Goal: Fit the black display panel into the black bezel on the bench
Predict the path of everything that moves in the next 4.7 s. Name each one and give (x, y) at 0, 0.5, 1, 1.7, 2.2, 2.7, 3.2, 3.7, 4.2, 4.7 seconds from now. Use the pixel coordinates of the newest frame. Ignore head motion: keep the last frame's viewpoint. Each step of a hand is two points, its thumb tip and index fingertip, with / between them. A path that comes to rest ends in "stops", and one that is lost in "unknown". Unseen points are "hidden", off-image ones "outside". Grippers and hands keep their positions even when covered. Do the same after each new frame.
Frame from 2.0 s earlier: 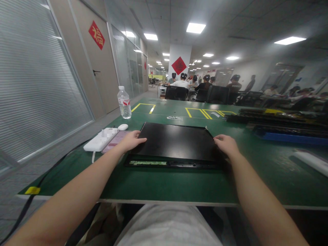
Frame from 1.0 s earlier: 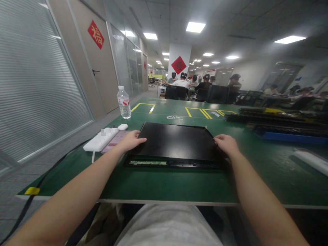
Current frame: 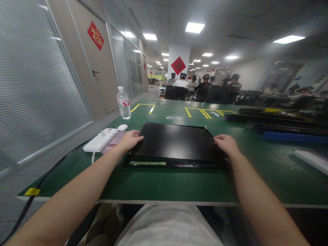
left hand: (146, 138)/(143, 135) (146, 138)/(143, 135) (147, 138)/(143, 135) (146, 136)/(143, 133) (144, 139)/(143, 138) (144, 141)/(142, 141) (144, 142)/(141, 142) (144, 142)/(142, 141) (152, 152)/(152, 142) (153, 160)/(159, 152)

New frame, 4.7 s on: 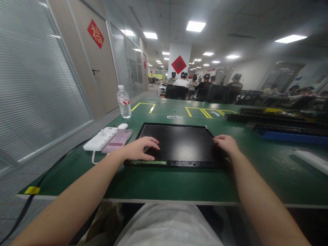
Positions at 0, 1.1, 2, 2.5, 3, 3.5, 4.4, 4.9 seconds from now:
left hand: (154, 159)/(159, 151) (152, 160)/(157, 153) (152, 159)/(158, 154) (153, 146)/(153, 144) (137, 142)/(142, 142) (135, 143)/(143, 141) (137, 142)/(143, 139) (153, 159)/(158, 146)

